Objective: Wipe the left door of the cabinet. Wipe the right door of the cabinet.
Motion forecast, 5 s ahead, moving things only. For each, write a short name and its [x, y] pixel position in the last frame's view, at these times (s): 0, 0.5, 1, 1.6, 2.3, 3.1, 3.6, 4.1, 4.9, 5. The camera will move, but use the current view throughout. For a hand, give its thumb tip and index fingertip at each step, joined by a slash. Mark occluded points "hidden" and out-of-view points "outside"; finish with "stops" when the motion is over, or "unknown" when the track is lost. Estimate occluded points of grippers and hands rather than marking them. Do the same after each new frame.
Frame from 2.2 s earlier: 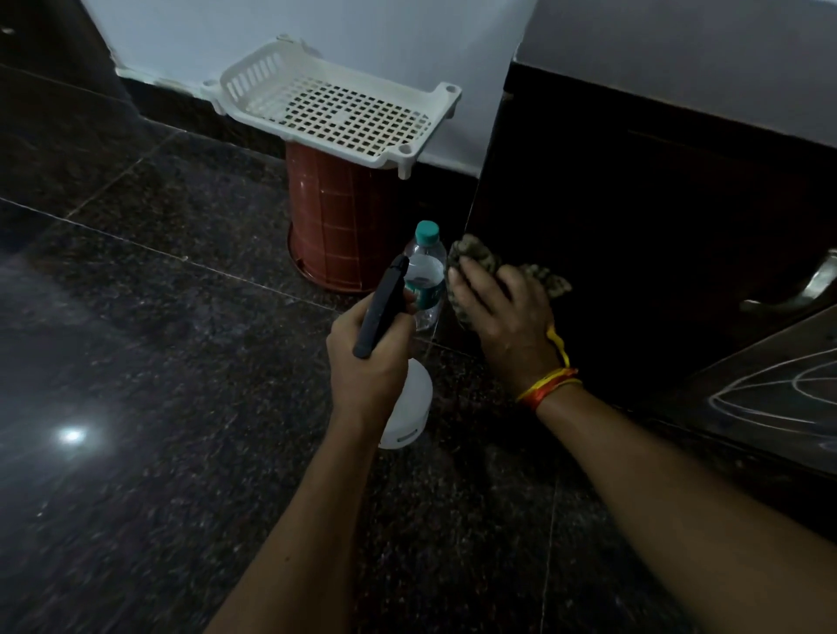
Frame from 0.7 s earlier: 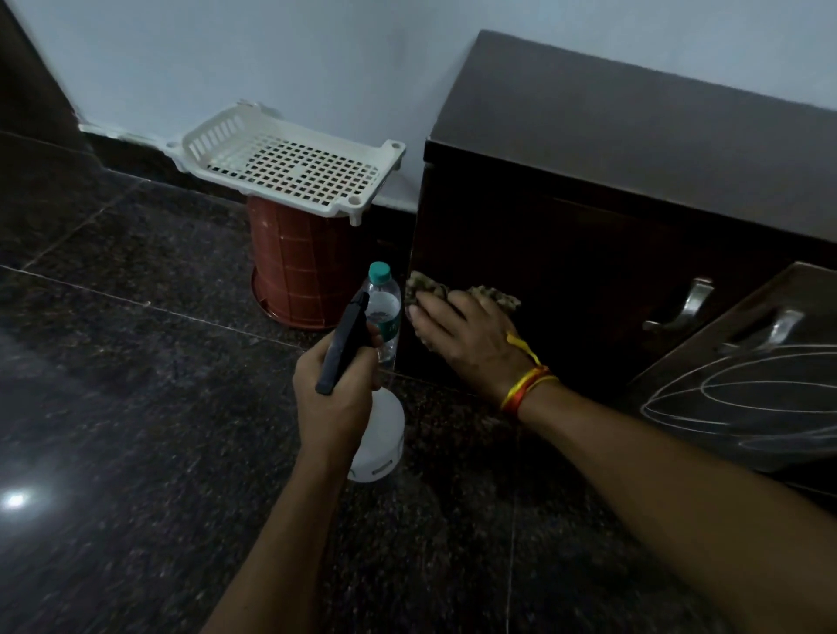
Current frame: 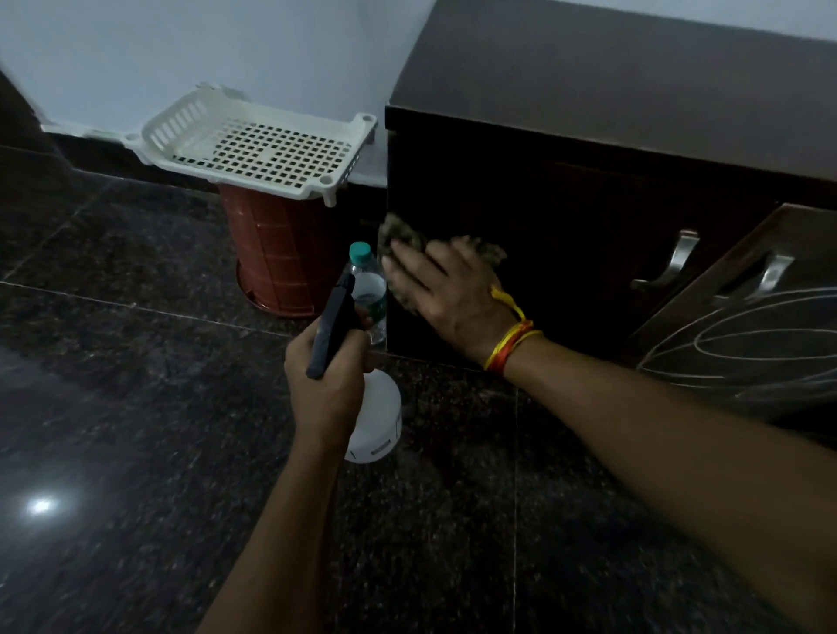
white spray bottle with black trigger head: [362, 384] [404, 376] [460, 380] [557, 382] [633, 397] [808, 481] [820, 474] outside [721, 563] [695, 560]
green checked cloth: [432, 254] [479, 353] [570, 350] [678, 309] [707, 261] outside outside outside outside outside
left hand: [355, 333]/[362, 347] [401, 329]/[414, 324] [467, 330]/[468, 326] [554, 318]/[581, 320] [620, 331]/[651, 344] [821, 382]/[823, 401] [812, 386]/[827, 429] outside [771, 511]/[758, 536] [741, 504]/[730, 528]
right hand: [417, 275]/[393, 250] [474, 378]/[463, 370] [568, 377]/[553, 358] [697, 326]/[699, 298] [703, 286]/[721, 241] outside outside outside outside outside

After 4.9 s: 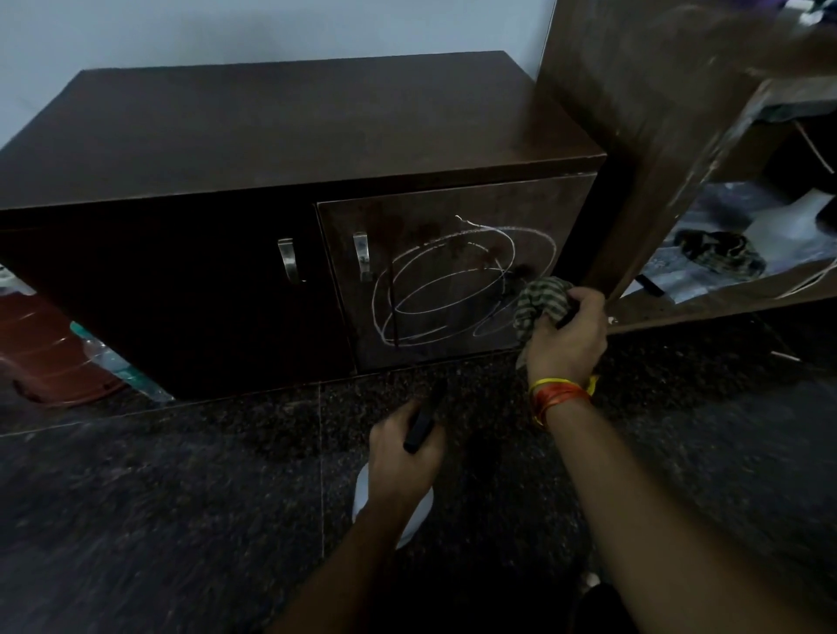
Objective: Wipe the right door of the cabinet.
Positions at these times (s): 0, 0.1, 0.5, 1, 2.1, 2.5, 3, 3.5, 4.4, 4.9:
white spray bottle with black trigger head: [399, 477] [384, 483] [353, 498] [387, 462] [327, 351] [311, 360] [301, 359] [310, 360] [294, 363] [300, 364]
green checked cloth: [541, 307] [538, 309] [513, 314] [500, 291] [411, 238] [391, 226] [361, 208] [373, 208] [390, 267] [371, 230]
left hand: [432, 422]/[425, 446] [415, 426]/[411, 447] [366, 432]/[368, 452] [397, 397]/[395, 420] [319, 292]/[325, 297] [300, 304]/[308, 310] [288, 302]/[294, 315] [299, 302]/[307, 318] [287, 307]/[295, 314] [290, 309]/[298, 319]
right hand: [551, 314]/[569, 292] [546, 318]/[563, 293] [521, 324]/[539, 298] [504, 305]/[523, 276] [404, 275]/[400, 247] [394, 262]/[384, 221] [357, 241]/[344, 222] [366, 239]/[354, 220] [401, 277]/[401, 257] [342, 264]/[338, 250]

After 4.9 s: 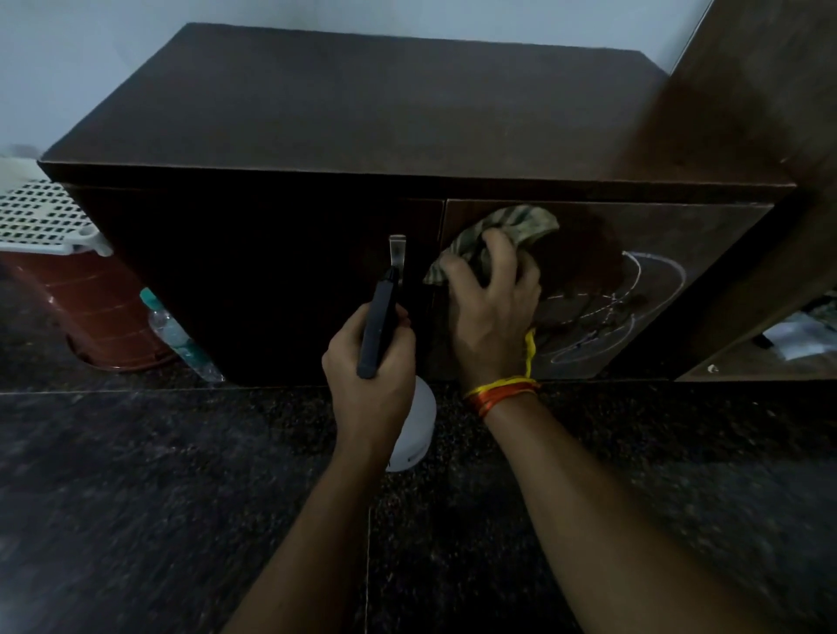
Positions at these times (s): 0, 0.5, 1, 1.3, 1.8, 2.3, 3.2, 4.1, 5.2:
white spray bottle with black trigger head: [404, 384] [401, 381] [394, 380] [384, 383] [385, 380] [378, 389] [364, 385] [373, 385] [396, 385]
green checked cloth: [493, 241] [488, 269] [476, 247] [473, 300] [451, 316] [437, 318] [418, 278] [423, 363] [455, 382]
left hand: [401, 320]/[406, 332] [400, 315]/[407, 324] [389, 314]/[389, 331] [385, 319]/[394, 323] [387, 320]/[394, 321] [379, 332]/[384, 334] [359, 332]/[367, 341] [366, 333]/[377, 327] [395, 338]/[405, 331]
right hand: [454, 274]/[449, 257] [459, 272]/[499, 257] [467, 246]/[502, 231] [454, 303]/[482, 295] [450, 325]/[473, 306] [449, 311]/[466, 304] [428, 271]/[444, 270] [433, 358]/[444, 352] [465, 383]/[483, 372]

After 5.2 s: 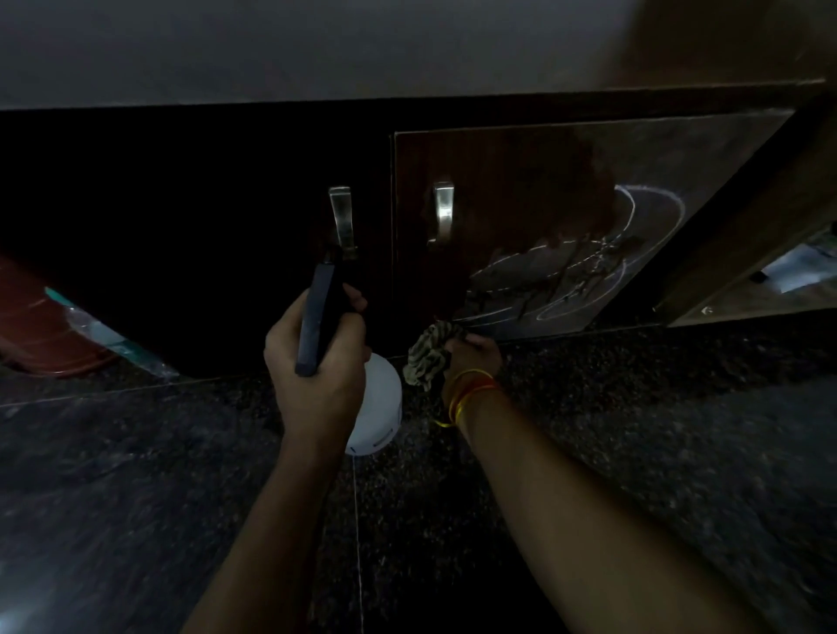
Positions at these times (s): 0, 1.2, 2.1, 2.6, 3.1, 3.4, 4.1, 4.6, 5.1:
white spray bottle with black trigger head: [358, 369] [376, 363] [396, 363] [401, 360] [448, 331] [466, 326] [510, 342] [506, 351] [459, 353]
green checked cloth: [434, 350] [449, 294] [463, 345] [462, 332] [538, 184] [541, 154] [624, 161] [612, 149] [545, 131]
left hand: [351, 313]/[363, 304] [366, 303]/[382, 293] [389, 313]/[402, 304] [397, 306]/[411, 294] [440, 257]/[456, 249] [458, 257]/[474, 250] [522, 237]/[530, 247] [509, 276]/[514, 284] [457, 282]/[450, 309]
right hand: [445, 351]/[463, 337] [477, 269]/[506, 261] [468, 338]/[482, 330] [472, 326]/[492, 316] [538, 172]/[564, 144] [536, 169]/[562, 126] [629, 151]/[654, 122] [588, 181]/[608, 117] [513, 171]/[515, 91]

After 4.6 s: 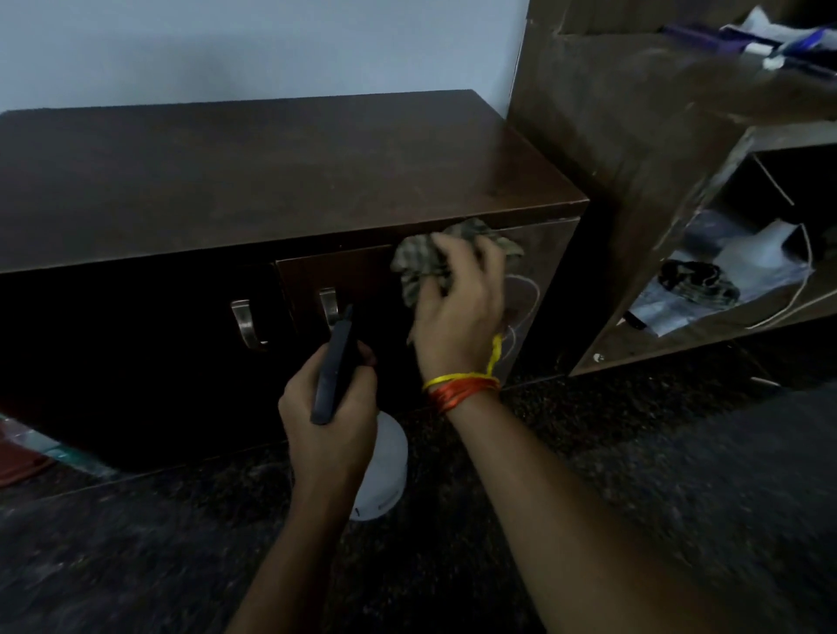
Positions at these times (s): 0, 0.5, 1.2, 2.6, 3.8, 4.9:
white spray bottle with black trigger head: [369, 424] [331, 430] [351, 422] [428, 435] [424, 437] [395, 436]
green checked cloth: [446, 258] [387, 252] [444, 225] [540, 295] [527, 295] [467, 341]
left hand: [365, 363]/[375, 368] [324, 372]/[326, 392] [340, 365]/[354, 362] [422, 387]/[435, 381] [419, 386]/[430, 383] [386, 392]/[394, 382]
right hand: [434, 280]/[438, 236] [370, 281]/[360, 228] [443, 263]/[418, 216] [537, 321]/[549, 268] [538, 317]/[537, 279] [470, 352]/[479, 332]

